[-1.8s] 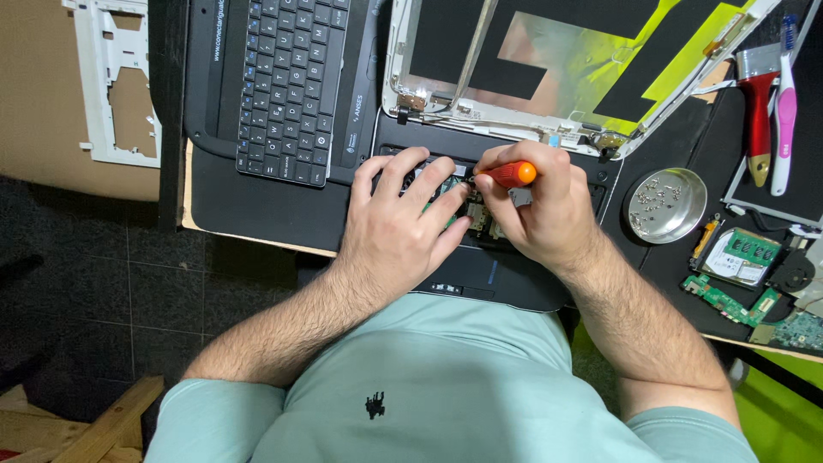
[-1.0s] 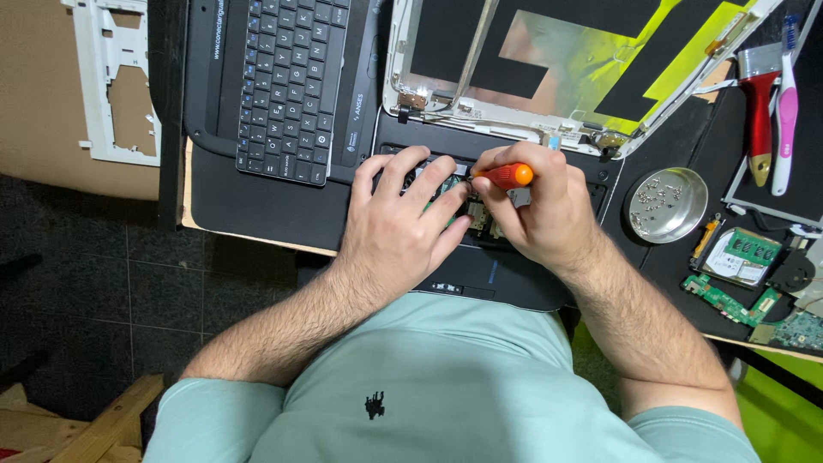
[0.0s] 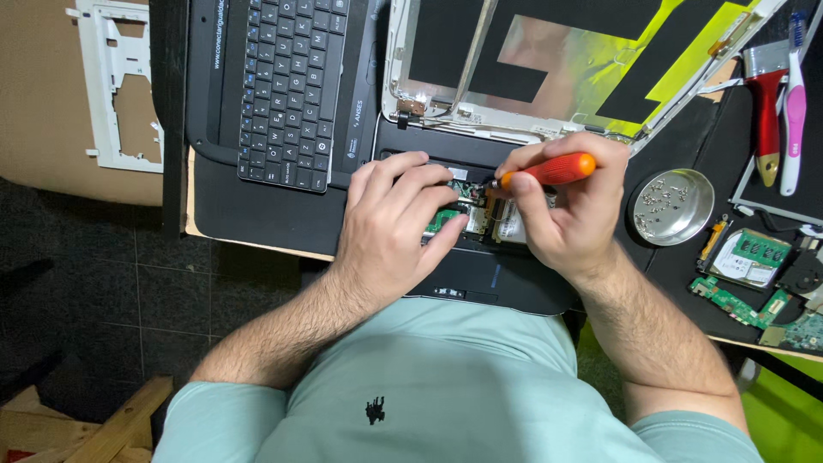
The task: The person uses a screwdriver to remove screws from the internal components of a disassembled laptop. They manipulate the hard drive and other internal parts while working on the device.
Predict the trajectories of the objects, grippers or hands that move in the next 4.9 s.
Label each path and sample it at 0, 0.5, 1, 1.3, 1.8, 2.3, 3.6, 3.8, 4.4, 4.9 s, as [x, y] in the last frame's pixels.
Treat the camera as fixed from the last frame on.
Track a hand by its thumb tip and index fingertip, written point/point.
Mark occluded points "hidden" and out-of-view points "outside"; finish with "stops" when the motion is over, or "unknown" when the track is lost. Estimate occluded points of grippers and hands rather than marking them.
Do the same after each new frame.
orange-handled screwdriver: [543, 174] [538, 180] [537, 182] [535, 182] [535, 184] [537, 184] [541, 179] [527, 186] [515, 183] [509, 183]
left hand: [462, 214]/[453, 195] [468, 192]/[467, 188] [468, 191]/[466, 193] [469, 191]/[466, 193] [468, 191]/[466, 193] [469, 192]/[467, 193] [467, 199]/[451, 191] [470, 228]/[458, 195] [474, 227]/[453, 193] [472, 221]/[453, 194]
right hand: [520, 168]/[549, 149] [514, 183]/[544, 161] [510, 185]/[543, 165] [509, 187]/[543, 164] [509, 190]/[544, 166] [510, 191]/[546, 165] [513, 190]/[583, 117] [498, 192]/[527, 158] [489, 189]/[514, 162] [483, 188]/[505, 164]

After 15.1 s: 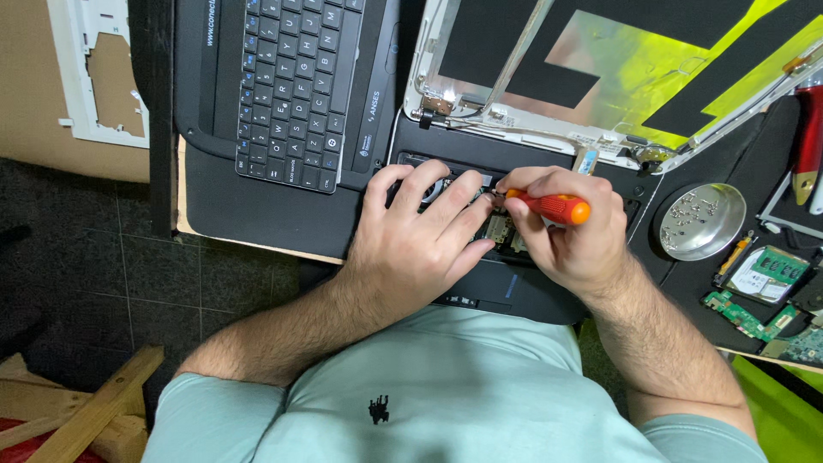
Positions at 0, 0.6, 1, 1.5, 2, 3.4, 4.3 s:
orange-handled screwdriver: [543, 205] [540, 203] [533, 202] [514, 198] hidden hidden [576, 272]
left hand: [494, 236]/[482, 199] [494, 232]/[483, 197] [494, 234]/[482, 198] [490, 230]/[485, 194] [489, 235]/[485, 200] [485, 239]/[476, 214] [487, 237]/[483, 230]
right hand: [511, 203]/[539, 191] [511, 198]/[541, 189] [506, 208]/[519, 187] [594, 216]/[559, 227] [533, 218]/[534, 233] [517, 209]/[516, 205] [575, 270]/[569, 255]

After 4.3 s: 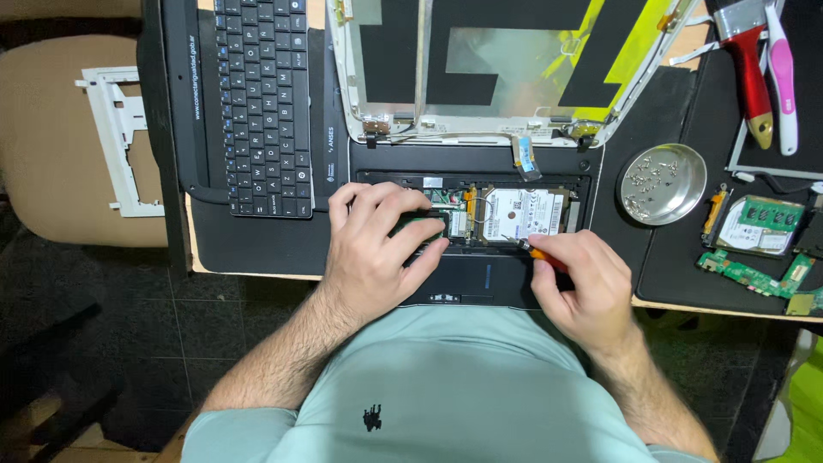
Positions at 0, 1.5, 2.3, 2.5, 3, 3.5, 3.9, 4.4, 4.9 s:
orange-handled screwdriver: [540, 255] [633, 292] [718, 246] [715, 243] [752, 253] [599, 243] [557, 248] [554, 258] [550, 262]
left hand: [444, 234]/[439, 228] [453, 297]/[430, 239] [440, 283]/[425, 253] [439, 282]/[424, 257] [441, 277]/[427, 259] [488, 262]/[473, 244] [485, 254]/[476, 238] [479, 248]/[476, 245] [479, 248]/[475, 245]
right hand: [540, 253]/[530, 240] [588, 283]/[614, 273] [691, 221]/[725, 235] [688, 217]/[722, 231] [740, 231]/[765, 242] [599, 245]/[617, 225] [546, 252]/[575, 234] [527, 260]/[562, 246] [528, 252]/[556, 249]

